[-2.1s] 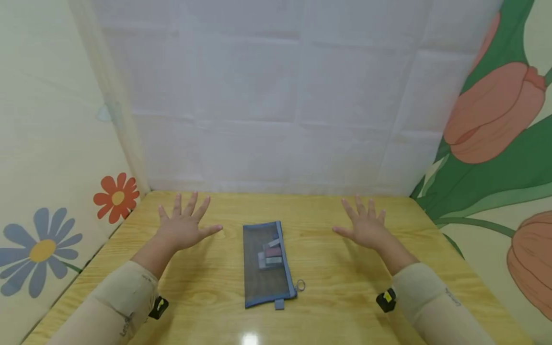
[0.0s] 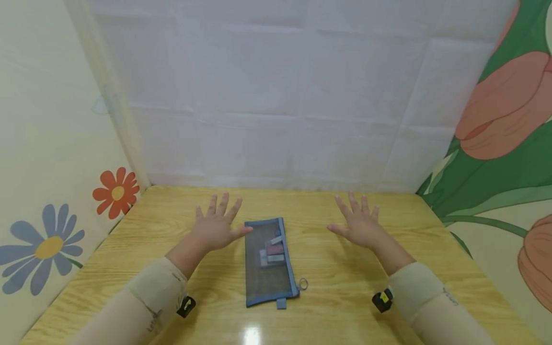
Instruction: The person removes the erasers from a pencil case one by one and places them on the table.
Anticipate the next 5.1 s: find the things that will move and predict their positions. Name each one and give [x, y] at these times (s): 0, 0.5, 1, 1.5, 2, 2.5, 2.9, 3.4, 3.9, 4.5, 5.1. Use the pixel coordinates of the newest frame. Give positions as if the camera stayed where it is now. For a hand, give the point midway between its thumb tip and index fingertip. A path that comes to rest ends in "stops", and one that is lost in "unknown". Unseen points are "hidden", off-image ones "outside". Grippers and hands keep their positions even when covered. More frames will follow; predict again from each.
blue mesh zip pencil case: [270, 262] [270, 262] [270, 262] [269, 261] [267, 260] [266, 259] [262, 254] [260, 253] [260, 252] [260, 252] hidden
left hand: [236, 213] [253, 221] [267, 233] unknown
right hand: [323, 210] [322, 210] [320, 211] [320, 211] [318, 212] [316, 214] [307, 216] [297, 219] [288, 227] [278, 256] [275, 277]

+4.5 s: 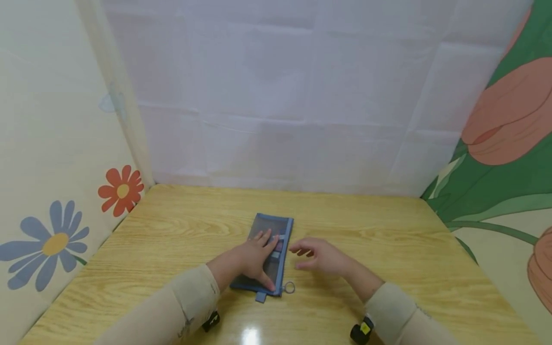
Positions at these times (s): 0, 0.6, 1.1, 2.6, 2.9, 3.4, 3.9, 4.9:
right hand: [283, 258] [279, 279] [283, 287] [280, 288] [281, 286] [282, 282] [282, 274] [285, 253]

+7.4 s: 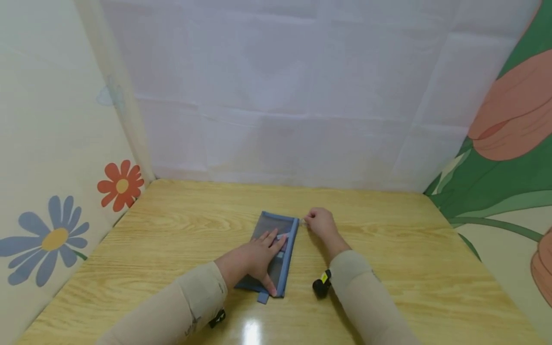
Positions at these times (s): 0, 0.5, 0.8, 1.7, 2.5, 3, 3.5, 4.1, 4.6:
right hand: [297, 221] [298, 224] [300, 226] [283, 234] stops

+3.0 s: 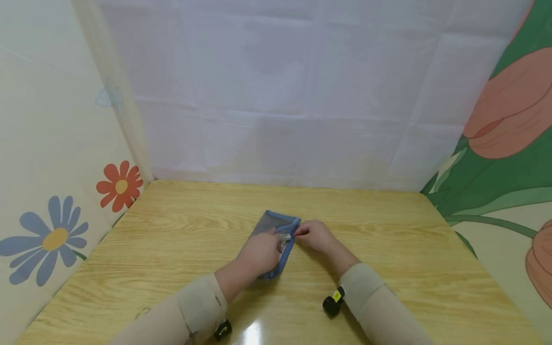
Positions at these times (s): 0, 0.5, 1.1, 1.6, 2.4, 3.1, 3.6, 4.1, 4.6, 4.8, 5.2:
white eraser with pink end: [285, 237] [285, 237] [285, 237] [285, 237] [285, 233] [285, 234] [289, 233] [305, 226] [319, 227] stops
left hand: [270, 244] [260, 234] [252, 238] [254, 240] [254, 241] [255, 240] stops
right hand: [285, 238] [285, 237] [288, 234] [285, 235] [281, 235] [279, 237] [284, 233] [301, 226] [315, 228] stops

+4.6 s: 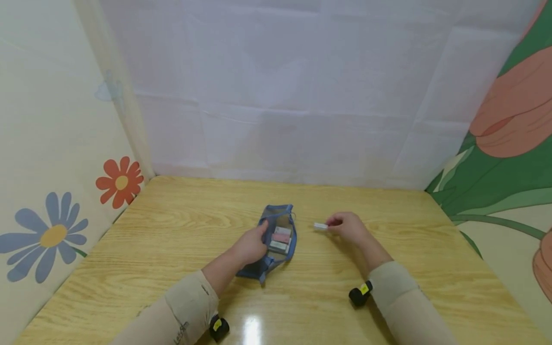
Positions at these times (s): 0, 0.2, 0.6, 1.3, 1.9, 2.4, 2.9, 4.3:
right hand: [317, 227] [319, 229] [319, 230] [318, 232] [317, 232] [310, 226] [290, 232] [278, 237]

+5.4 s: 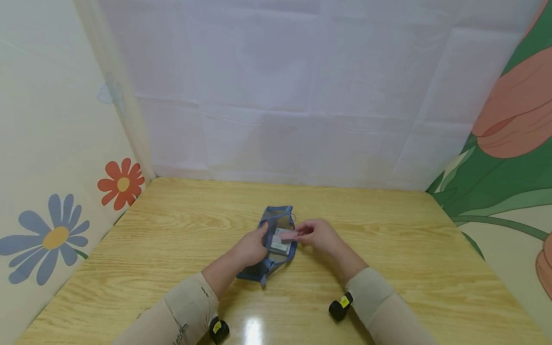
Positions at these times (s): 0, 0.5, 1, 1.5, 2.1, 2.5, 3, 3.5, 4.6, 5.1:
pink eraser: [290, 236] [308, 224] [321, 220] [323, 222] stops
right hand: [286, 236] [303, 226] [317, 222] [319, 224] [319, 226] [316, 222] [301, 225] [286, 234] [274, 247] [275, 248]

